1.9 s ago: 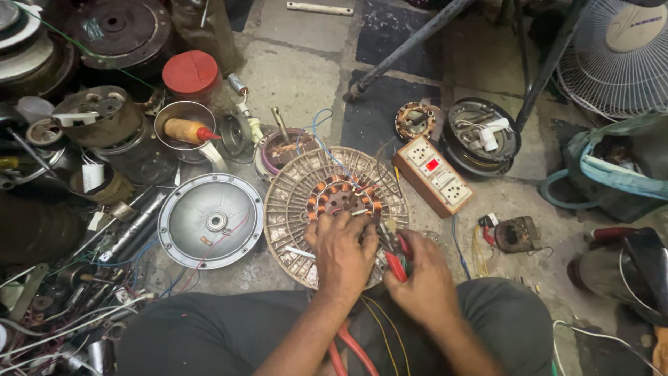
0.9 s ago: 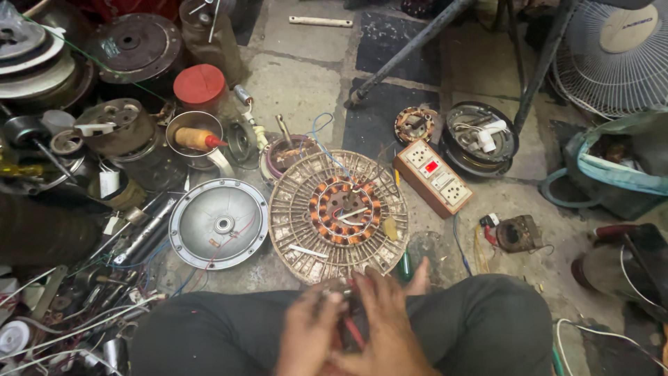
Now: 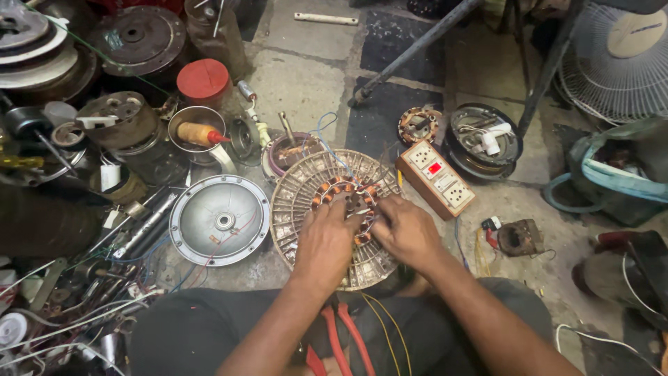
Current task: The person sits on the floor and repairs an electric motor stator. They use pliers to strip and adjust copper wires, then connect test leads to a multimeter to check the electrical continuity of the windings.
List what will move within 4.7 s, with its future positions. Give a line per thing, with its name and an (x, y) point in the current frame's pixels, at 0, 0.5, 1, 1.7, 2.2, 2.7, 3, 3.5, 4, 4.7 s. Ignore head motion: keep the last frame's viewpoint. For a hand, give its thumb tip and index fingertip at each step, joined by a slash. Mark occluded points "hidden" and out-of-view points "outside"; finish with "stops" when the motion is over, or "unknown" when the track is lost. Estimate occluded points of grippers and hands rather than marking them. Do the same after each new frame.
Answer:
left hand: (349, 230)/(357, 217) (346, 230)/(349, 218) (343, 231)/(352, 213) (340, 230)/(334, 211) (340, 224)/(337, 205) (342, 232)/(339, 211) (349, 235)/(346, 226) (352, 237)/(344, 212) (351, 241)/(350, 226) (339, 245)/(334, 225)
right hand: (376, 222)/(380, 213) (377, 228)/(382, 218) (369, 225)/(373, 215) (356, 225)/(359, 219) (364, 229)/(367, 215) (369, 229)/(363, 217) (378, 222)/(372, 205) (373, 223)/(369, 213) (373, 227)/(364, 216) (371, 227)/(364, 217)

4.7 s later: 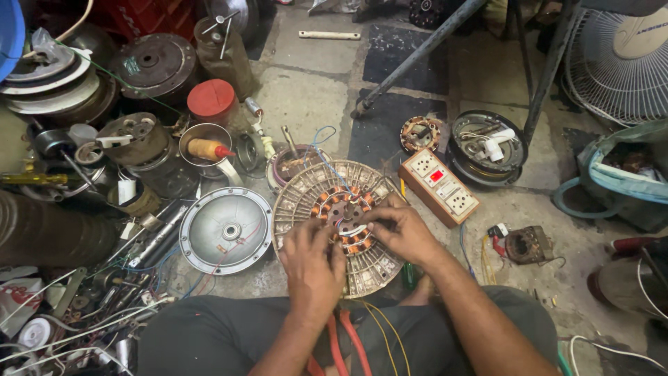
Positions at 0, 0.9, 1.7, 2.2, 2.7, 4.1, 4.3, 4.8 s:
white insulating sleeve: hidden (308, 260) (337, 270) (353, 276) (382, 297) (348, 229) hidden hidden
left hand: (338, 249)/(333, 230) (308, 291)/(308, 273) (308, 270)/(316, 263) (339, 264)/(336, 252) (328, 201)/(326, 193) (334, 246)/(338, 224) (348, 243)/(345, 233) (338, 237)/(337, 218)
right hand: (371, 230)/(363, 222) (376, 249)/(375, 233) (392, 235)/(394, 230) (375, 265)/(368, 265) (384, 266)/(375, 255) (353, 240)/(352, 218) (354, 237)/(351, 219) (342, 235)/(342, 229)

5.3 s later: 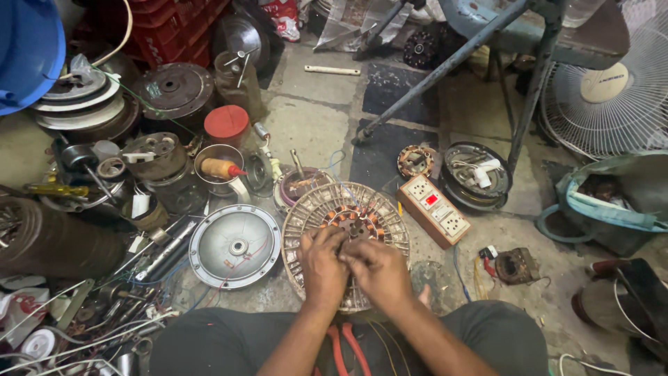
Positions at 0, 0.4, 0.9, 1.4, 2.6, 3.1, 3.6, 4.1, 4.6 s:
white insulating sleeve: hidden hidden hidden (417, 285) (403, 262) (402, 264) (388, 256) (389, 255) (372, 247)
left hand: (345, 252)/(345, 235) (368, 259)/(373, 238) (368, 258)/(374, 249) (365, 257)/(369, 252) (364, 259)/(370, 252) (362, 257)/(370, 249) (361, 257)/(366, 251) (343, 254)/(353, 240) (342, 252)/(349, 240)
right hand: (348, 257)/(348, 251) (383, 250)/(383, 250) (392, 264)/(395, 248) (408, 259)/(404, 251) (390, 264)/(389, 257) (390, 265)/(390, 259) (384, 263)/(384, 253) (375, 258)/(377, 249) (364, 252)/(365, 240)

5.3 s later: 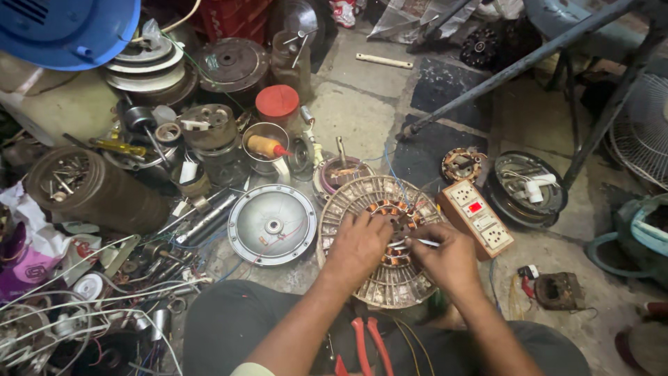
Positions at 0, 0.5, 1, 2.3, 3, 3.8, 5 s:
white insulating sleeve: (426, 242) (408, 242) hidden (400, 244) (405, 243) hidden hidden
left hand: (380, 240)/(385, 228) (383, 249)/(385, 231) (380, 245)/(390, 230) (373, 244)/(383, 232) (381, 247)/(398, 234) (396, 245)/(403, 237) (399, 252)/(407, 246)
right hand: (409, 243)/(413, 236) (404, 244)/(408, 231) (403, 239)/(410, 232) (403, 258)/(410, 251) (413, 254)/(413, 259) (430, 240)/(427, 244) (417, 249)/(416, 247)

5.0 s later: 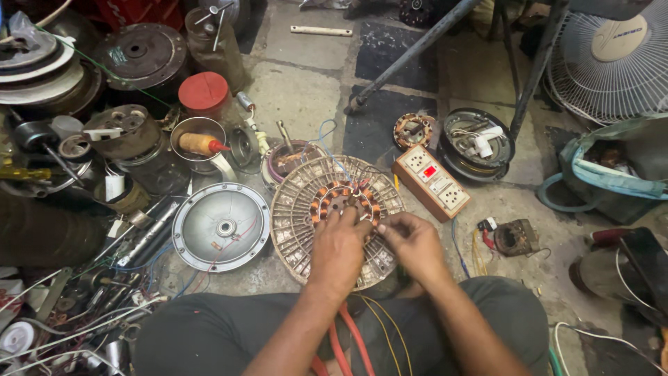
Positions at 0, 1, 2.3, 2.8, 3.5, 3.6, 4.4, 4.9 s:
right hand: (380, 228)/(379, 226) (380, 239)/(383, 231) (392, 232)/(391, 225) (389, 223)/(389, 229) (388, 226)/(387, 229) (389, 228)/(386, 230) (394, 223)/(393, 231) (382, 234)/(385, 231)

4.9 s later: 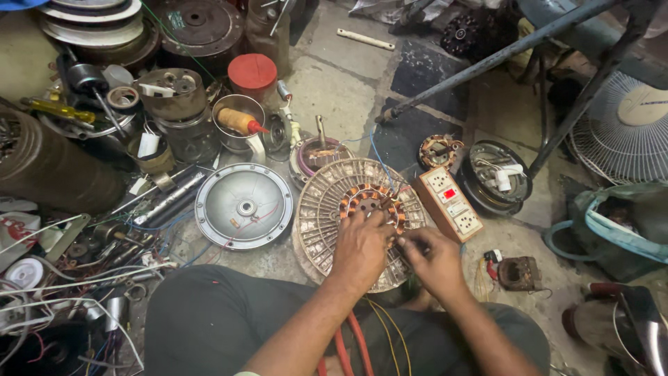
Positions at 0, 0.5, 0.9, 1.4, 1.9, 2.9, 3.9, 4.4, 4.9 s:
small red-handled wire cutter: (322, 368) (322, 368) (322, 368) (322, 368) (322, 368) (344, 313) (517, 347) (422, 272) (420, 265)
left hand: (385, 239)/(393, 232) (387, 239)/(394, 233) (384, 238)/(394, 232) (386, 237)/(394, 232) (390, 239)/(395, 230) (401, 242)/(404, 232) stops
right hand: (401, 242)/(404, 239) (407, 249)/(410, 238) (405, 237)/(404, 239) (399, 240)/(404, 234) (358, 363)/(367, 323) (323, 358)/(326, 344) (505, 362)/(530, 307) (413, 288)/(427, 253) (411, 277)/(422, 249)

